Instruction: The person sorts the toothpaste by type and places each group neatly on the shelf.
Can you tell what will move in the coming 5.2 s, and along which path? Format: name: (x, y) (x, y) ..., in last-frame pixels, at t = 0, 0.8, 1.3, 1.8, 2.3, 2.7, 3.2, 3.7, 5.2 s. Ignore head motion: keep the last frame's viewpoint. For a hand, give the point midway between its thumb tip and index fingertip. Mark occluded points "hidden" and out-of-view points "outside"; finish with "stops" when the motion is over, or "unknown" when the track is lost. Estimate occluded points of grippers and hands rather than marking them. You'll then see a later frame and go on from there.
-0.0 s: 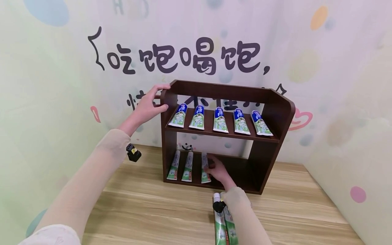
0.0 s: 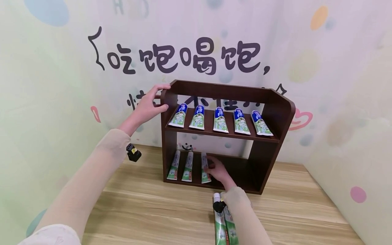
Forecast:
right hand: (204, 163) (202, 169) (203, 169) (204, 169) (204, 169) (204, 169) (204, 169) (205, 168) (216, 176)

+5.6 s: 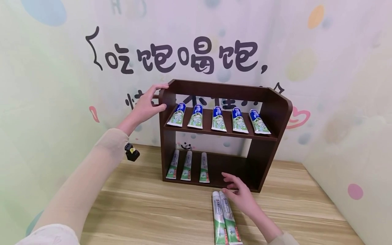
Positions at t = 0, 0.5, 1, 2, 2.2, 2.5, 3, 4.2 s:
right hand: (221, 182) (223, 190) (227, 199) (225, 210) (224, 211) (223, 212) (222, 214) (226, 206)

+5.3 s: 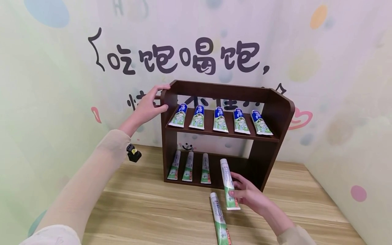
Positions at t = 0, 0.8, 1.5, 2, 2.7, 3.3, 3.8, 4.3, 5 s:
green and white toothpaste tube: (228, 185) (225, 175) (228, 167) (227, 165) (226, 169) (225, 170) stops
right hand: (228, 182) (226, 171) (229, 164) (229, 163) (225, 167) (224, 168) (223, 170) stops

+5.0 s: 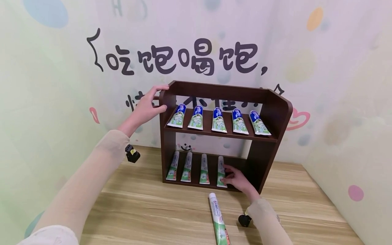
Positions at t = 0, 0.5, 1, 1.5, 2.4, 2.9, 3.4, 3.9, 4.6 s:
right hand: (221, 172) (222, 172) (222, 172) (222, 172) (224, 168) (222, 174) (219, 180) (218, 184) (215, 194)

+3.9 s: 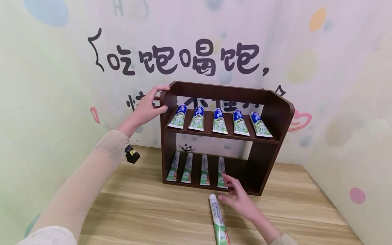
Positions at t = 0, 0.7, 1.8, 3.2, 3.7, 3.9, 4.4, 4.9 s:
right hand: (218, 185) (216, 196) (216, 204) (213, 208) (212, 209) (211, 210) (207, 213) (208, 213)

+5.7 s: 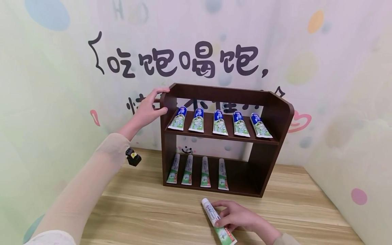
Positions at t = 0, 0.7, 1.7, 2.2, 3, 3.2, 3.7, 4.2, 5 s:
green and white toothpaste tube: (217, 223) (220, 210) (226, 182) (232, 168) (240, 165) (239, 167) (239, 172) stops
right hand: (212, 214) (216, 201) (227, 176) (233, 167) (241, 167) (240, 168) (240, 173) (241, 176) (241, 178)

